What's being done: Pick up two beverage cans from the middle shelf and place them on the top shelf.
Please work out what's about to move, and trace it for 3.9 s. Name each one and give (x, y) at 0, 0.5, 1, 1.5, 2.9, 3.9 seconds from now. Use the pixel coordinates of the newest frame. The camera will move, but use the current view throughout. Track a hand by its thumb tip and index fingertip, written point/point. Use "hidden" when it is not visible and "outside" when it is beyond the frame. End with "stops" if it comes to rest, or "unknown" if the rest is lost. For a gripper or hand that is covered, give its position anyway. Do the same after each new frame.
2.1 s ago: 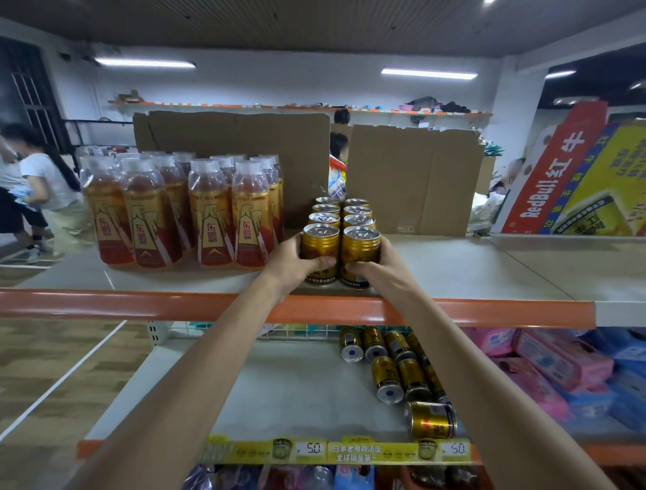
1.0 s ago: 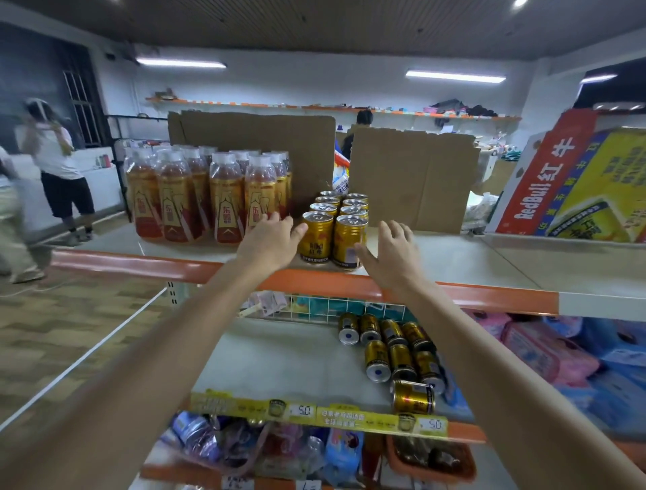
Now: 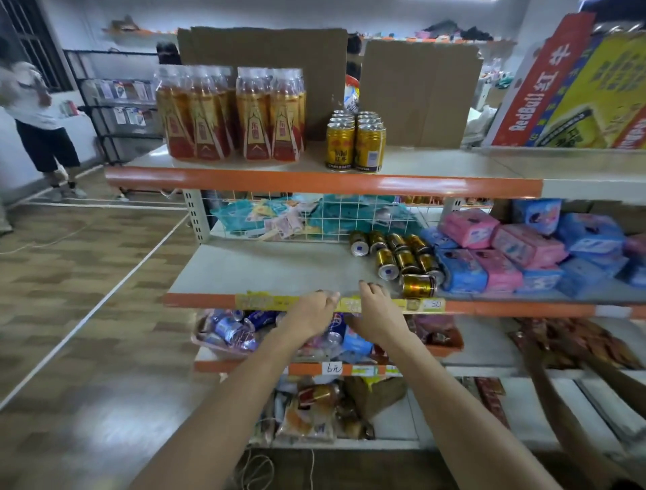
gold Red Bull can: (387, 264) (387, 264) (387, 264) (386, 263) (341, 269) (323, 273)
gold Red Bull can: (417, 286) (417, 286) (417, 286) (409, 282) (403, 282) (357, 274)
left hand: (335, 292)/(328, 310) (368, 294)/(360, 306) (395, 272)/(388, 272) (387, 250)/(378, 256) (345, 277)/(341, 257) (319, 283)/(326, 258)
right hand: (346, 313)/(362, 280) (379, 305)/(390, 283) (415, 292)/(419, 268) (418, 285)/(416, 269) (404, 289)/(406, 271) (344, 288)/(363, 270)

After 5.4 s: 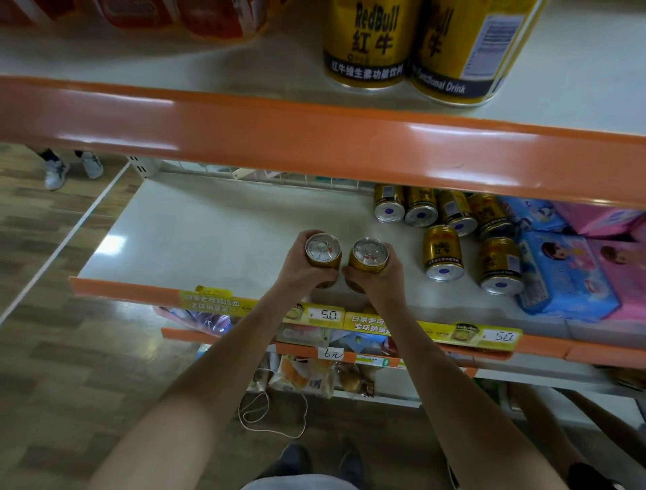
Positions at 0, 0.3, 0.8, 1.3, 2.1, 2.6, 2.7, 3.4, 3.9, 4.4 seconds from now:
gold Red Bull can: (323, 259) (328, 260) (346, 272) (364, 345) hidden hidden outside outside outside outside
gold Red Bull can: (367, 264) (372, 263) (401, 279) (443, 361) hidden hidden outside outside outside outside
left hand: (335, 279)/(324, 240) (340, 273)/(330, 241) (362, 288)/(346, 250) (397, 370)/(368, 301) unknown
right hand: (342, 272)/(366, 249) (349, 269)/(371, 249) (369, 282)/(389, 269) (401, 349)/(428, 345) unknown

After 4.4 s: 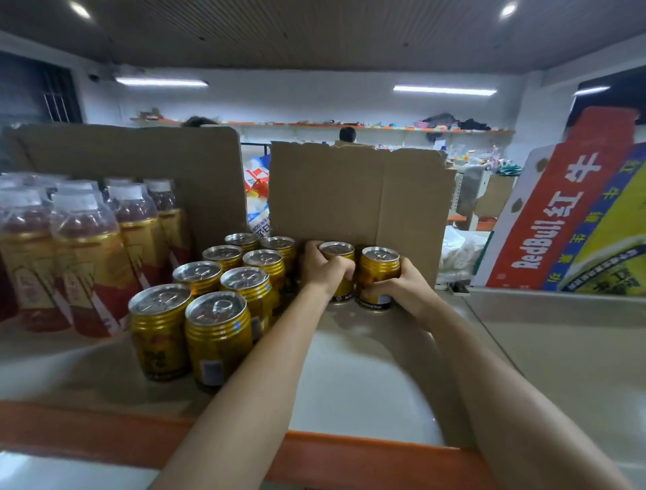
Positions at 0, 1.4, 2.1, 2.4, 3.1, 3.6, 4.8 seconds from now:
left hand: (357, 271)/(338, 251) (348, 270)/(322, 247) (347, 269)/(322, 247) (347, 267)/(322, 250) (373, 311)/(346, 328) outside outside
right hand: (361, 297)/(373, 266) (362, 289)/(382, 260) (364, 288)/(380, 257) (364, 292)/(386, 264) (383, 331)/(411, 305) outside/(357, 466) outside

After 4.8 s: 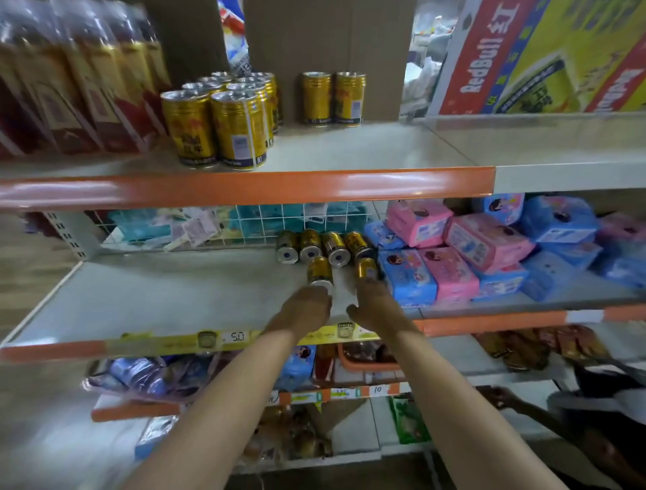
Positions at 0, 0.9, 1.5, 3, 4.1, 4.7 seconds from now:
gold Red Bull can: (320, 274) (320, 281) (291, 288) (291, 285) (292, 285) (297, 286)
gold Red Bull can: (366, 271) (348, 279) (350, 284) (324, 291) (337, 294) (332, 292)
left hand: (327, 298)/(322, 302) (328, 280)/(320, 275) (298, 303)/(288, 272) (306, 298)/(283, 274) (306, 301)/(294, 276) (312, 300)/(296, 276)
right hand: (350, 306)/(356, 289) (346, 286)/(354, 262) (343, 298)/(352, 266) (307, 307)/(326, 281) (320, 305)/(336, 285) (318, 305)/(331, 284)

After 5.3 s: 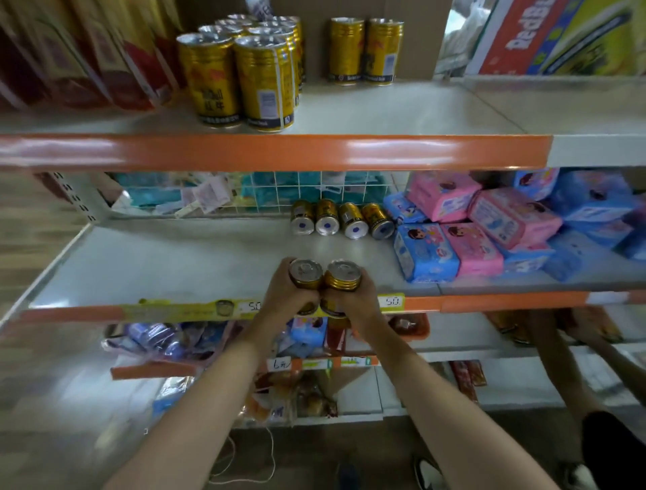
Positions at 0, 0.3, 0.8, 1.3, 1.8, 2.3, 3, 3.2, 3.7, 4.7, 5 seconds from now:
gold Red Bull can: (306, 283) (300, 311) (336, 252) (360, 95) (365, 48) (352, 74) (347, 72) (349, 69) (347, 68) (342, 64) (340, 65)
gold Red Bull can: (340, 286) (340, 316) (393, 263) (448, 98) (441, 54) (416, 64) (393, 63) (392, 67) (392, 65) (390, 60) (389, 60)
left hand: (319, 301)/(312, 275) (312, 337)/(307, 321) (364, 284)/(336, 232) (424, 106)/(366, 43) (413, 39)/(370, 0) (391, 65)/(357, 41) (371, 68)/(339, 37) (378, 61)/(338, 36) (370, 67)/(330, 45) (364, 62)/(333, 48) (365, 64)/(334, 50)
right hand: (322, 298)/(332, 280) (311, 325)/(329, 301) (365, 279)/(376, 244) (409, 118)/(418, 71) (408, 68)/(419, 26) (394, 71)/(405, 46) (368, 66)/(387, 51) (374, 80)/(399, 51) (379, 75)/(399, 51) (382, 76)/(400, 38) (381, 77)/(394, 50)

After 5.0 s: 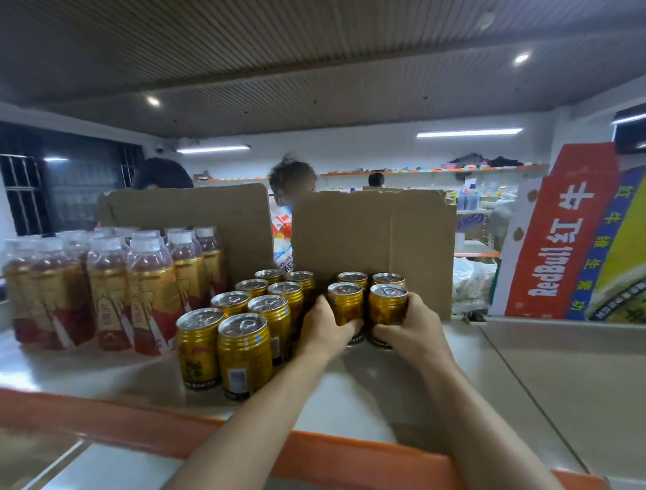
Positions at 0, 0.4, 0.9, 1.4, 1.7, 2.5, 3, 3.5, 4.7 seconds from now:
gold Red Bull can: (308, 464) (308, 464) (308, 464) (308, 464) (308, 464) (308, 464) (308, 464) (308, 450) outside
gold Red Bull can: (339, 470) (339, 470) (339, 470) (339, 470) (339, 470) (339, 470) (339, 470) (336, 455) outside
left hand: (362, 319)/(336, 303) (354, 309)/(322, 298) (285, 398)/(281, 383) outside outside outside (306, 489)/(307, 464) (317, 470)/(315, 464) outside
right hand: (377, 333)/(391, 307) (386, 327)/(408, 308) (320, 429)/(341, 374) outside outside outside outside/(339, 476) outside/(332, 458) outside

